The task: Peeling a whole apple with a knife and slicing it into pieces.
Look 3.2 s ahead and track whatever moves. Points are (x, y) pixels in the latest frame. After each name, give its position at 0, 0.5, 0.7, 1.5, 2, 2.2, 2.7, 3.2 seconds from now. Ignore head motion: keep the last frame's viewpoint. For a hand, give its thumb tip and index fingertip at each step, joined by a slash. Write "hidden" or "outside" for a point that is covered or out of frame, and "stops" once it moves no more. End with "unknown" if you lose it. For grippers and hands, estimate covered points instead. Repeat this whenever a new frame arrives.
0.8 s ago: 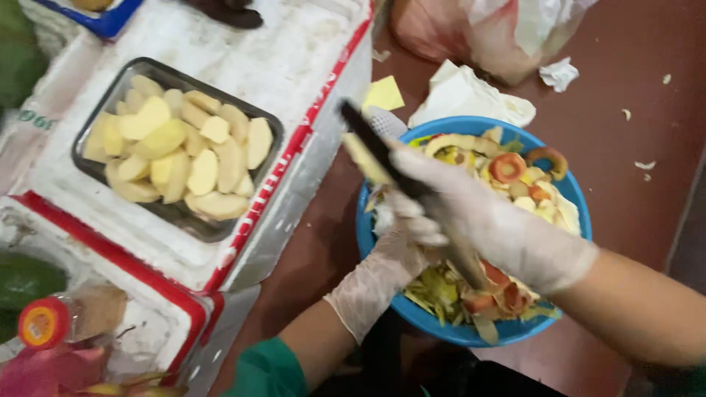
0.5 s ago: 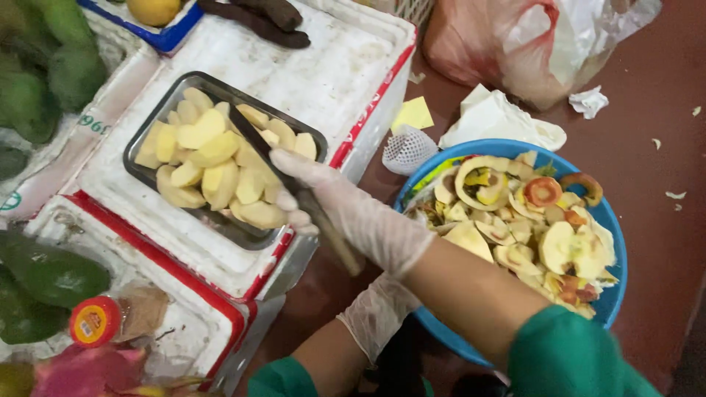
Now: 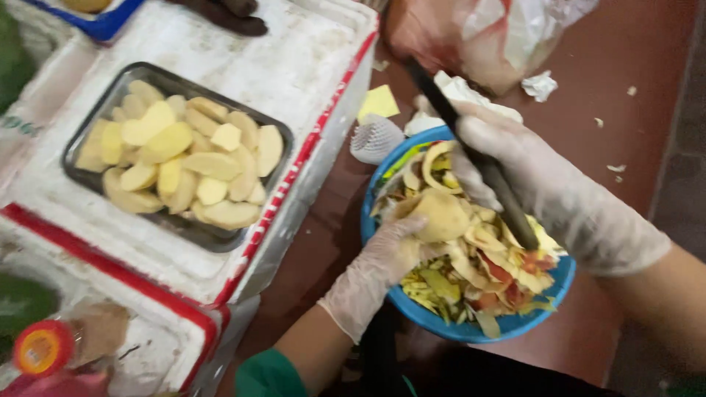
dark-bladed knife: (470, 150) (504, 268) (512, 269) (522, 271) (531, 270) (538, 271) (463, 235) (225, 179)
peeled apple chunk: (437, 215) (456, 229) (472, 231) (494, 240) (487, 243) (485, 245) hidden hidden
peeled apple slice: hidden hidden hidden (513, 232) (498, 231) (501, 234) (416, 202) (184, 137)
left hand: (427, 218)/(421, 197) (449, 236)/(442, 208) (473, 241)/(464, 205) (508, 247)/(484, 190) (496, 244)/(487, 193) (492, 243)/(487, 193) (445, 230)/(433, 220) (389, 210)/(389, 230)
right hand: (460, 127)/(425, 103) (496, 262)/(484, 214) (506, 266)/(495, 218) (518, 263)/(504, 221) (548, 241)/(534, 293) (554, 240)/(545, 288) (448, 213)/(427, 220) (184, 157)/(192, 125)

